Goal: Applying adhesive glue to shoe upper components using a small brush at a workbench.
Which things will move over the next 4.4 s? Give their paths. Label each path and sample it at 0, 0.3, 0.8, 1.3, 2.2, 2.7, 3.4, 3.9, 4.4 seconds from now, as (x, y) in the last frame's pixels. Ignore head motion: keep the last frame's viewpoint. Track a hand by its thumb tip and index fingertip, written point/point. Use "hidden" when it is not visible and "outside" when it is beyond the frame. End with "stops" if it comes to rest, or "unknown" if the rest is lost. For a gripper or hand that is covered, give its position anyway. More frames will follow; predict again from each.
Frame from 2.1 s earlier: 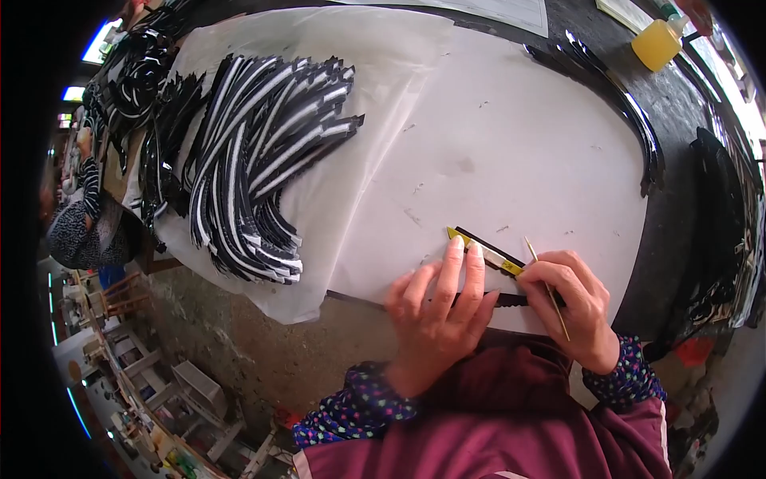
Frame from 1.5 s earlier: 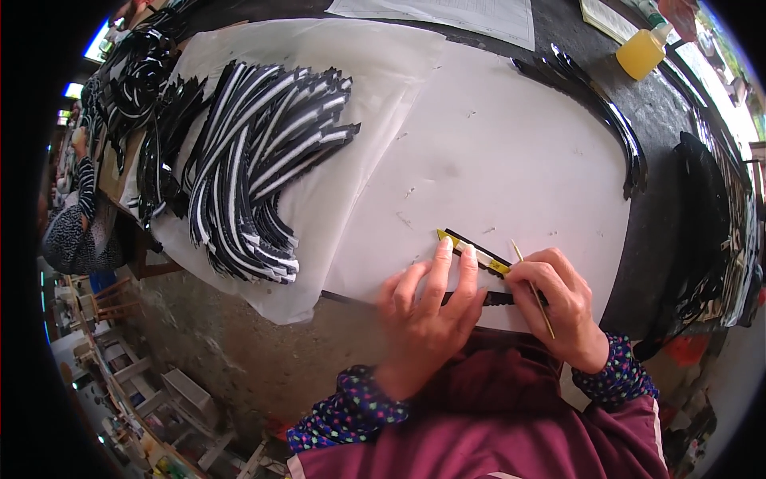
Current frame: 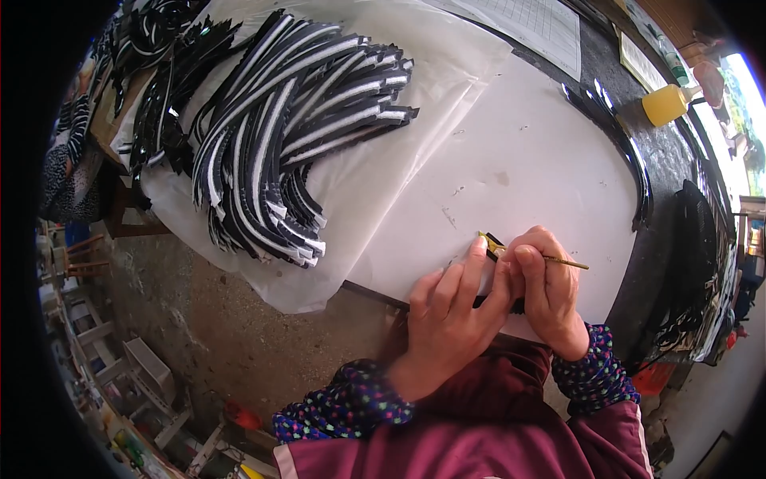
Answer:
yellow-tipped flat template: (494, 248) (495, 250) (497, 254) (677, 153) (512, 285) (499, 279) stops
thin wooden stick: (558, 260) (558, 258) (538, 285) (691, 208) (570, 307) (549, 303) (547, 311) (540, 302) (535, 297)
black shoe strip: (497, 241) (500, 245) (506, 251) (640, 230) hidden hidden hidden hidden hidden
black shoe strip: (517, 307) (517, 307) (517, 307) (512, 312) (521, 278) (510, 274) stops
right hand: (514, 244)/(505, 250) (516, 244)/(507, 252) (523, 280)/(527, 267) (677, 184)/(685, 177) (549, 304)/(552, 298) (531, 295)/(529, 290) (533, 304)/(533, 293) (537, 312)/(534, 292) (533, 316)/(532, 294)

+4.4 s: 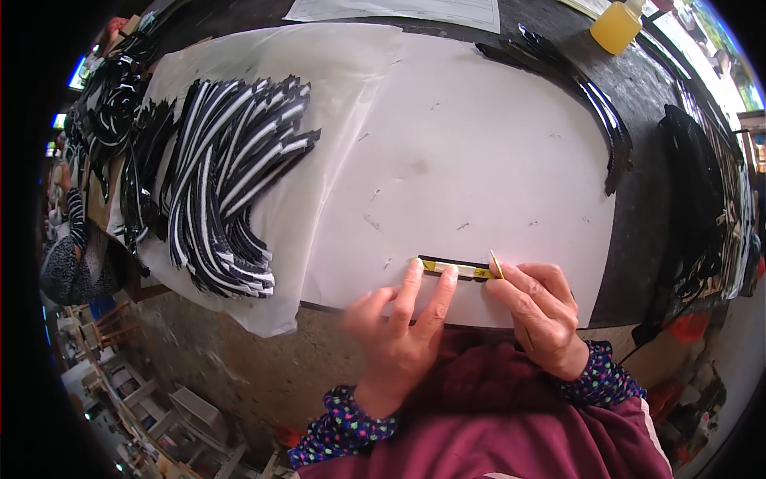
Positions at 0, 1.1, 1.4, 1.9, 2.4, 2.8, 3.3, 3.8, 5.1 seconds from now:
yellow-tipped flat template: (456, 269) (452, 265) (449, 263) (452, 261) (450, 260) (452, 260) (553, 56) (604, 38) (571, 105)
thin wooden stick: (504, 280) (520, 301) (504, 278) (505, 268) (519, 262) (497, 277) (603, 83) (632, 85) (610, 146)
black shoe strip: (475, 265) (479, 263) (453, 256) (454, 253) (455, 253) (464, 259) (579, 83) hidden hidden
left hand: (427, 300)/(450, 272) (429, 302)/(453, 274) (436, 302)/(454, 278) (441, 299)/(454, 278) (438, 297)/(455, 273) (425, 287)/(447, 263) (379, 312)/(378, 288) (253, 213)/(245, 187) (196, 131)/(173, 124)
right hand: (508, 300)/(496, 278) (483, 292)/(473, 280) (455, 269)/(448, 269) (452, 263)/(450, 264) (460, 268)/(457, 268) (484, 272)/(483, 260) (582, 71)/(586, 66) (626, 67)/(627, 65) (593, 134)/(595, 131)

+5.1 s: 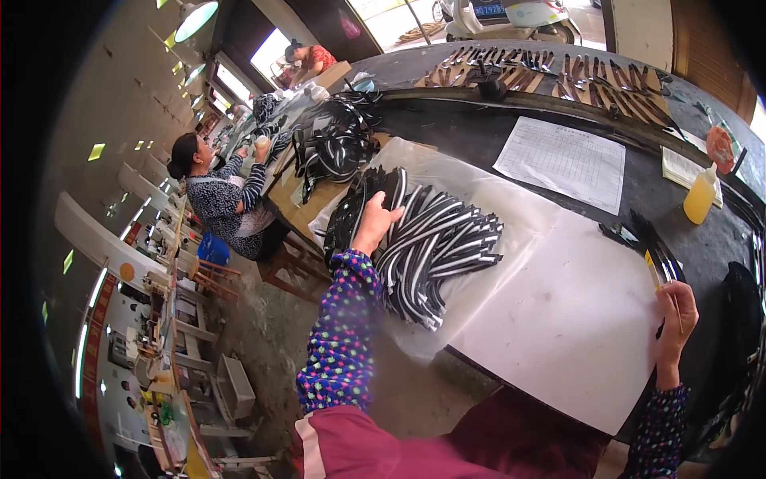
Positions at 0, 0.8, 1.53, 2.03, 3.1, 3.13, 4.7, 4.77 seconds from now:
yellow-tipped flat template: (652, 268) (657, 262) (651, 256) (647, 258) (646, 259) (648, 258) (601, 333) (597, 333)
thin wooden stick: (674, 301) hidden hidden (672, 296) hidden hidden (635, 354) (632, 355)
bundle of black and white strips: (385, 198) (395, 218) (386, 214) (538, 317) (542, 332) (543, 333) (588, 362) (588, 359)
left hand: (403, 209)/(383, 192) (407, 242)/(406, 197) (385, 231)/(377, 173) (545, 306)/(556, 284) (503, 305)/(491, 314) (504, 307)/(493, 315) (561, 371)/(573, 338) (560, 367)/(571, 336)
right hand: (664, 292)/(665, 289) (669, 283)/(669, 282) (662, 276)/(663, 277) (658, 278)/(659, 276) (655, 284)/(657, 283) (654, 286)/(657, 283) (615, 351)/(621, 346) (614, 352)/(617, 348)

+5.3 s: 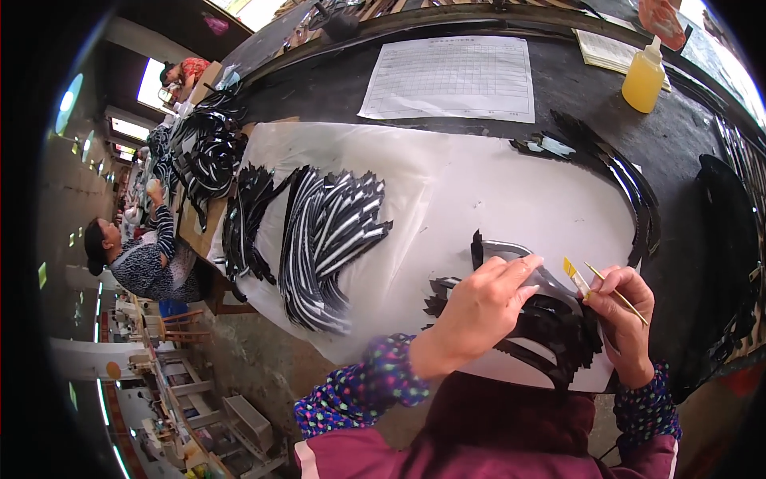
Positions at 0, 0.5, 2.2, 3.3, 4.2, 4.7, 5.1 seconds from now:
yellow-tipped flat template: (577, 278) (590, 276) (598, 239) (665, 199) (631, 246) (559, 227) (606, 247)
thin wooden stick: (618, 293) (633, 299) (635, 273) (682, 237) (636, 250) (608, 257) (648, 284)
black shoe strip: (533, 260) (560, 248) (596, 276) (649, 245) (610, 262) (570, 263) (571, 267)
left hand: (527, 284)/(536, 251) (518, 284)/(562, 248) (595, 316)/(606, 299) (529, 253)/(535, 243) (556, 246)/(570, 231) (501, 279)/(536, 250) (508, 282)/(526, 247)
right hand: (588, 299)/(603, 291) (609, 291)/(614, 289) (624, 253)/(624, 250) (682, 240)/(683, 224) (650, 275)/(649, 270) (596, 250)/(592, 242) (628, 275)/(629, 264)

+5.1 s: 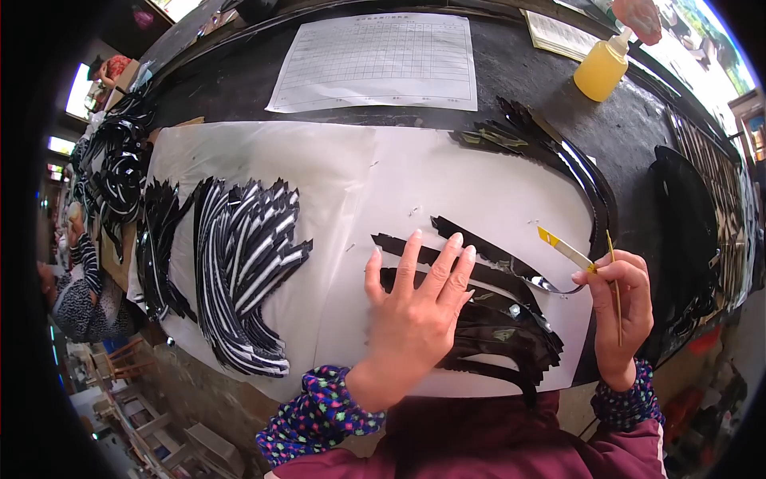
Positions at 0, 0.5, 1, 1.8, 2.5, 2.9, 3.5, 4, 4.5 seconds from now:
yellow-tipped flat template: (566, 250) (469, 249) (464, 245) (466, 246) (465, 249) (459, 248) (463, 246) (470, 245) (450, 233)
thin wooden stick: (615, 287) (533, 271) (514, 273) (516, 273) (512, 275) (509, 277) (519, 279) (562, 268) (500, 219)
black shoe strip: (527, 273) (480, 246) (481, 248) (481, 247) (479, 250) (477, 248) (484, 249) (515, 267) (449, 225)
left hand: (454, 294)/(472, 254) (463, 297)/(453, 254) (463, 299)/(452, 255) (464, 298)/(450, 259) (462, 301)/(450, 259) (460, 299)/(448, 252) (453, 294)/(457, 245) stops
right hand: (591, 278)/(594, 269) (508, 266)/(512, 252) (498, 268)/(500, 251) (499, 268)/(501, 253) (496, 271)/(498, 253) (491, 274)/(493, 255) (503, 279)/(507, 263) (536, 264)/(530, 250) (459, 228)/(454, 228)

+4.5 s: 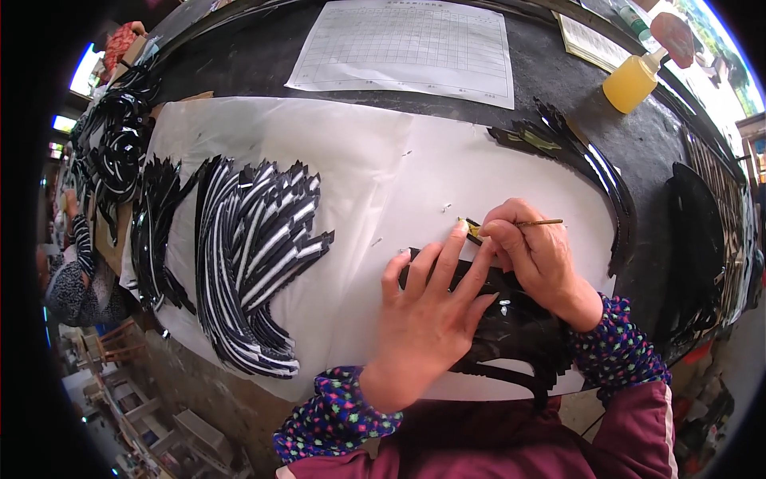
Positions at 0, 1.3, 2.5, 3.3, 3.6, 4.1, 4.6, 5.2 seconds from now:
yellow-tipped flat template: (476, 232) (525, 217) (596, 143) (557, 243) (548, 266) (541, 259) (563, 260) (636, 207)
thin wooden stick: (531, 223) (568, 243) (636, 169) (599, 261) (581, 262) (567, 256) (595, 287) (647, 255)
black shoe strip: (476, 224) (534, 263) (611, 193) hidden hidden hidden hidden hidden
black shoe strip: hidden (508, 275) (508, 275) (548, 270) (547, 257) (545, 250) (543, 249) (565, 164)
left hand: (483, 294)/(487, 246) (480, 286)/(461, 242) (500, 322)/(518, 298) (443, 324)/(458, 296) (442, 325)/(458, 295) (500, 267)/(529, 238) (491, 240)/(517, 220) (541, 141)/(564, 147)
right hand: (490, 228)/(484, 228) (554, 231)/(558, 224) (616, 163)/(620, 155) (574, 266)/(584, 246) (575, 287)/(580, 272) (568, 289)/(569, 272) (582, 279)/(592, 271) (639, 239)/(646, 237)

